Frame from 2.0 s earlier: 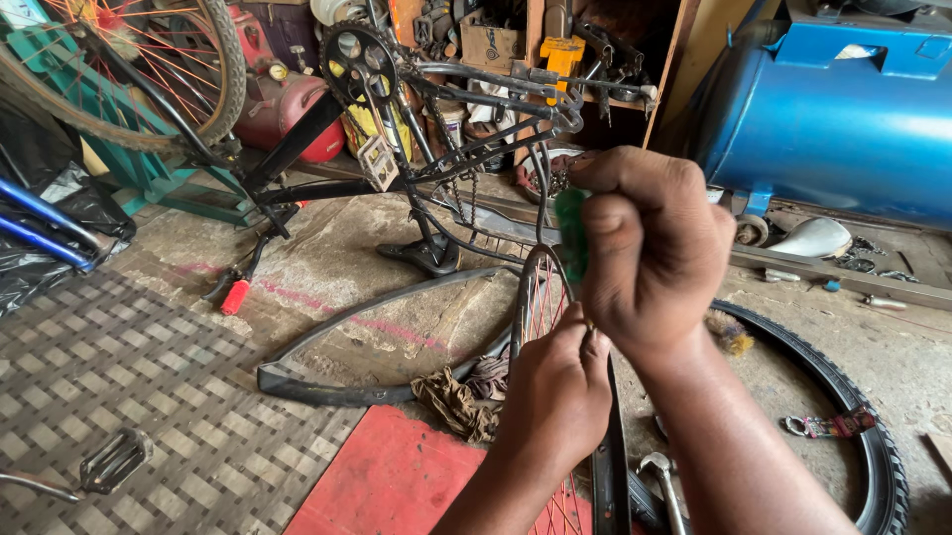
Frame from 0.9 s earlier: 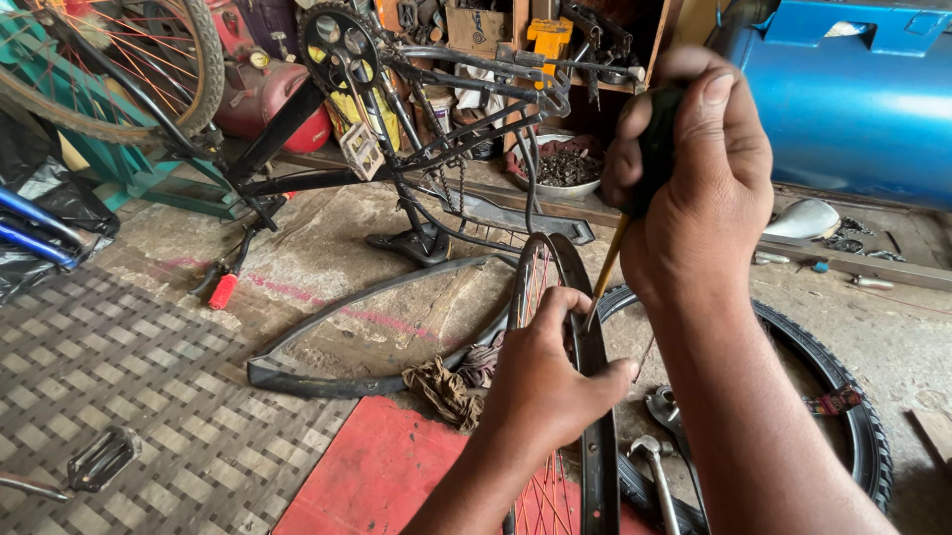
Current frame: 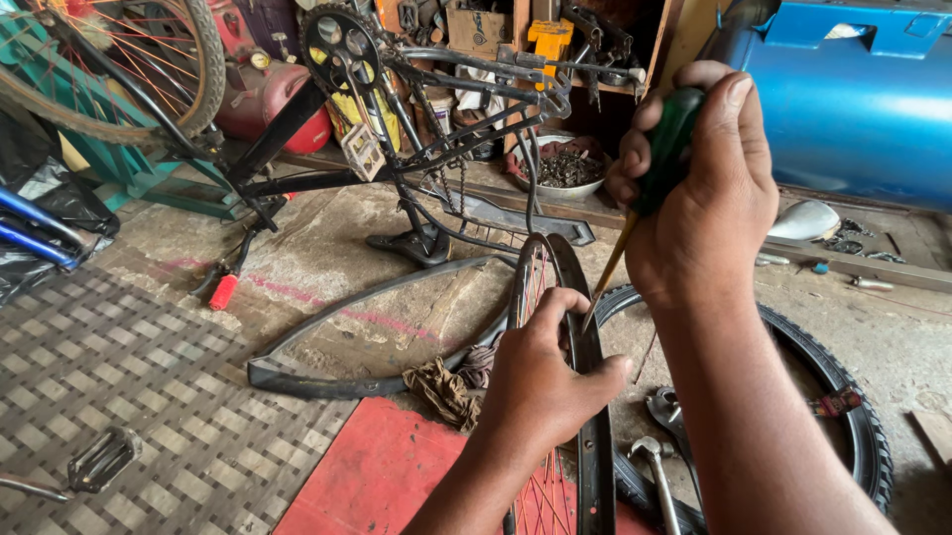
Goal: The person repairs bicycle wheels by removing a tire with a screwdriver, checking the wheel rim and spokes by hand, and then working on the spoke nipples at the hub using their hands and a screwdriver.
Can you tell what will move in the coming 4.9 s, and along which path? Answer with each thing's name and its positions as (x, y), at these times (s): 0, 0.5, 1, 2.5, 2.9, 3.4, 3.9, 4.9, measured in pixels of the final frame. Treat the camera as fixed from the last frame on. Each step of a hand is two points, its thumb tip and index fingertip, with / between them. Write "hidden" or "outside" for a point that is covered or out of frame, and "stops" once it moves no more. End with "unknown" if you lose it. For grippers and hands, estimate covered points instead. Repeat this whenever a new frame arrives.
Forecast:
tireless bicycle wheel with orange spokes: (562, 424) (561, 421) (572, 425) (561, 431) (557, 443) stops
left hand: (627, 363)/(589, 312) (624, 362)/(584, 324) (641, 378)/(604, 336) (624, 366)/(585, 330) (612, 356)/(571, 324) (609, 351)/(570, 318) (614, 352)/(574, 323) (619, 356)/(581, 328)
right hand: (742, 79)/(689, 74) (770, 88)/(726, 91) (735, 73)/(695, 79) (712, 89)/(679, 110) (726, 92)/(692, 112) (716, 91)/(683, 116) (696, 87)/(682, 97) (712, 90)/(677, 114)

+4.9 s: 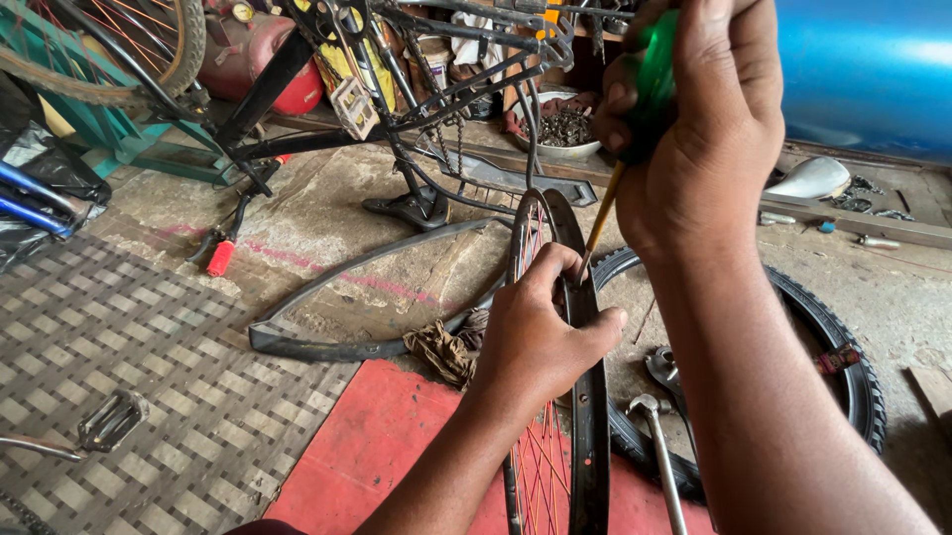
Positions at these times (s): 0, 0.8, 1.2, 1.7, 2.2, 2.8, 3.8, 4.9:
green-handled screwdriver: (623, 159) (629, 167) (643, 162) (644, 159) (648, 159) (645, 168) (634, 169) (631, 158)
tireless bicycle wheel with orange spokes: (556, 398) (564, 401) (566, 400) (567, 399) (567, 400) (567, 398) (562, 388) (568, 381)
left hand: (619, 312)/(580, 284) (635, 327)/(598, 298) (626, 330)/(594, 291) (626, 331)/(591, 289) (627, 328)/(594, 286) (630, 328)/(594, 287) (570, 314)/(577, 303) (576, 304)/(581, 313)
right hand: (725, 9)/(685, 40) (700, 17)/(667, 56) (735, 8)/(694, 50) (724, 10)/outside (727, 3)/outside (727, 4)/outside (687, 27)/(697, 39) outside/(691, 7)

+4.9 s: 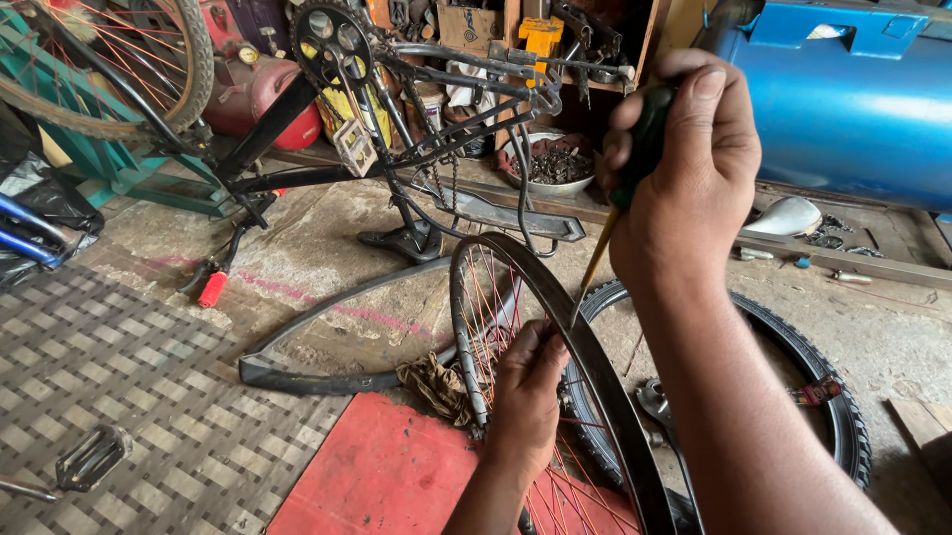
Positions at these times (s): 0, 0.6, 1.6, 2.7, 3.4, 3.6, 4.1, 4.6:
green-handled screwdriver: (617, 208) (618, 207) (616, 205) (615, 202) (594, 222) (602, 293) (588, 300) (596, 284)
left hand: (567, 340)/(571, 348) (564, 339)/(568, 349) (563, 338)/(567, 346) (559, 335)/(562, 345) (553, 320)/(559, 332) (554, 322)/(560, 323) (555, 323)/(558, 334) (559, 323)/(563, 333)
right hand: (708, 75)/(667, 81) (698, 71)/(664, 86) (714, 75)/(670, 77) (713, 63)/(659, 64) (544, 223)/(549, 213) (557, 308)/(563, 296) (560, 312)/(549, 301) (561, 297)/(551, 284)

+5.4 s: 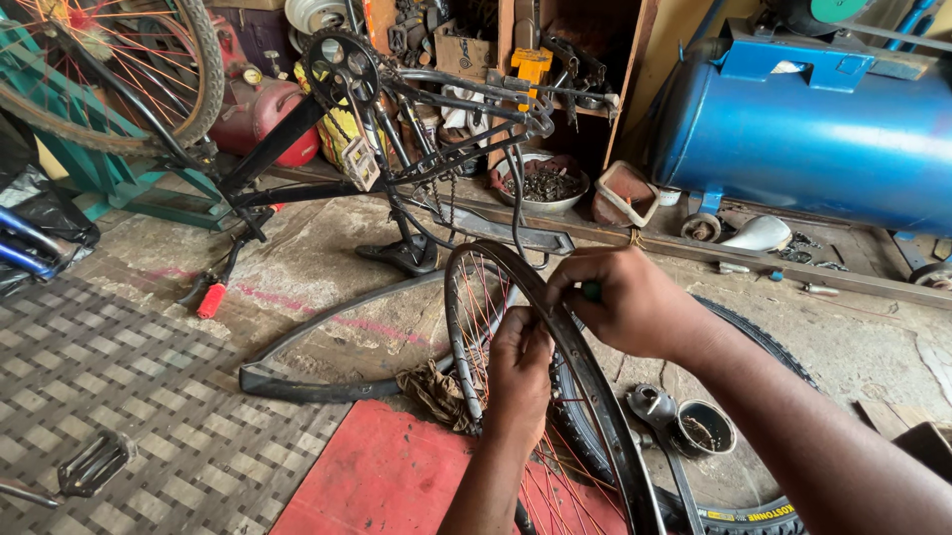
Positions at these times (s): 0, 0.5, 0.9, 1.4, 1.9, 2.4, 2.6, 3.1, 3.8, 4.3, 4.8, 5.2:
green-handled screwdriver: (591, 291) (601, 306) (626, 312) (658, 319) (693, 327) (643, 292) (625, 280) (644, 334) (764, 263) (893, 186) (741, 201) (713, 192)
tireless bicycle wheel with orange spokes: (553, 413) (553, 413) (541, 411) (549, 408) (549, 401) (542, 390) (536, 383) (534, 381) (494, 363) (516, 140) (503, 99) (535, 80)
thin dark metal spoke: hidden hidden hidden hidden hidden hidden hidden hidden hidden (891, 8) (845, 85) (816, 86)
left hand: (549, 322)/(554, 330) (547, 321)/(549, 317) (528, 328)/(534, 322) (535, 328)/(540, 326) (516, 307)/(523, 304) (546, 236)/(555, 241) (549, 251)/(552, 245) (552, 233)/(556, 251) (491, 264)/(454, 250) (292, 188)/(306, 217) (303, 182)/(309, 231) (303, 182)/(311, 220)
right hand: (568, 305)/(549, 299) (565, 311)/(573, 304) (608, 269)/(628, 283) (581, 309)/(570, 291) (579, 310)/(569, 292) (593, 301)/(583, 287) (591, 284)/(584, 270) (550, 360)/(532, 344) (816, 194)/(807, 170) outside (840, 66)/(807, 65) (796, 72)/(765, 67)

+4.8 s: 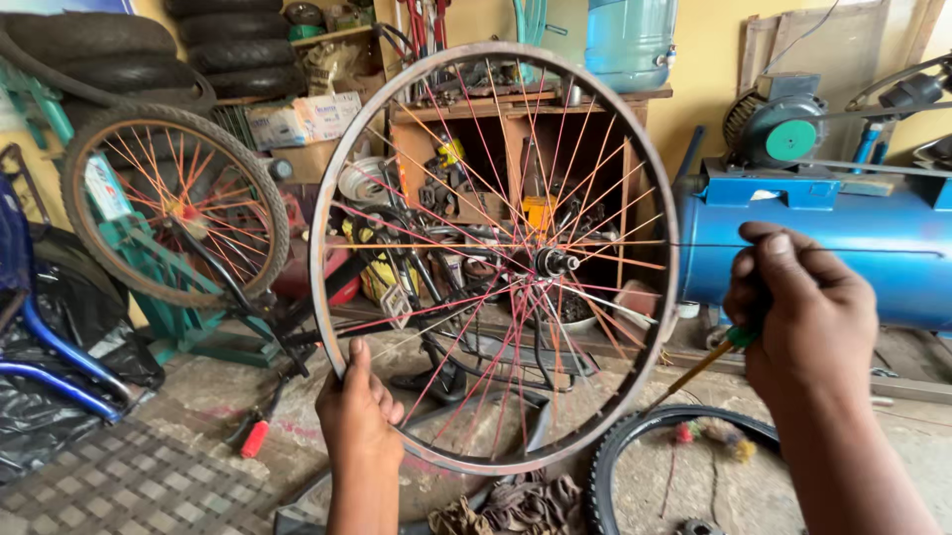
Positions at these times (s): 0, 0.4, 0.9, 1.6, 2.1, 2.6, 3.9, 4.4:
green-handled screwdriver: (729, 343) (699, 338) (701, 342) (698, 354) (701, 348) (682, 359) (713, 389) (720, 384)
tireless bicycle wheel with orange spokes: (518, 262) (542, 245) (545, 247) (572, 250) (569, 247) (580, 239) (618, 313) (623, 311)
thin dark metal spoke: (788, 248) (761, 253) (749, 253) (722, 258) (686, 243) (689, 279) (666, 305) (665, 301)
left hand: (357, 340)/(361, 379) (357, 340)/(362, 370) (361, 341)/(367, 375) (380, 338)/(386, 370) (383, 338)/(390, 369) (394, 342)/(402, 362) (574, 369)/(581, 352) (571, 390)/(578, 394)
right hand: (779, 235)/(755, 234) (741, 244)/(718, 239) (726, 249)/(707, 243) (700, 255)/(679, 250) (654, 271)/(643, 247) (629, 286)/(638, 274) (667, 313)/(666, 322) (673, 307)/(673, 317)

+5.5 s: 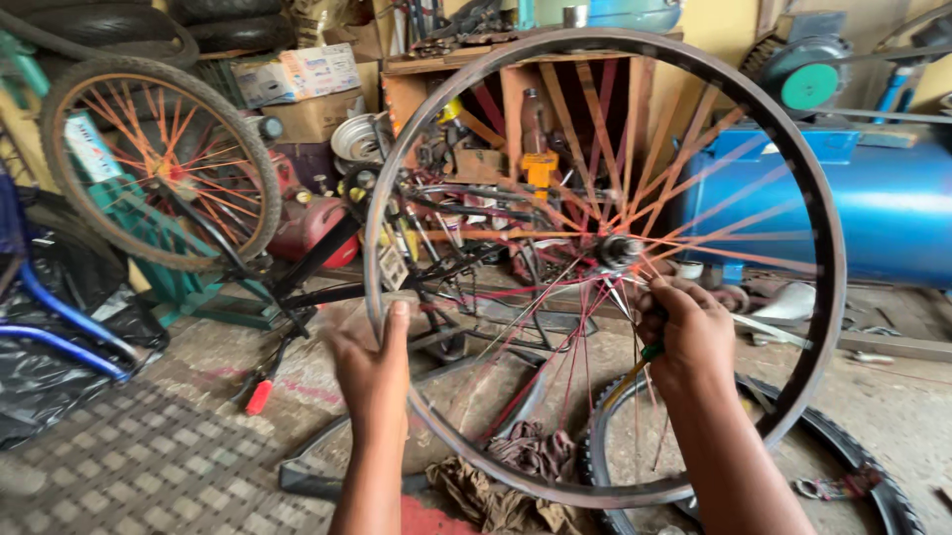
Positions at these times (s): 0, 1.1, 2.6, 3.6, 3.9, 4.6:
green-handled screwdriver: (646, 358) hidden hidden (637, 387) (632, 392) (633, 399)
tireless bicycle wheel with orange spokes: (610, 260) (533, 309) (507, 472) (559, 467) stops
left hand: (398, 304)/(354, 300) (466, 327)/(450, 305) (527, 393)/(507, 373) (583, 430)/(570, 406) stops
right hand: (657, 283)/(655, 285) (541, 348)/(530, 325) (533, 450)/(532, 441) (604, 412)/(589, 397) (604, 420)/(585, 410) (601, 422)/(583, 412)

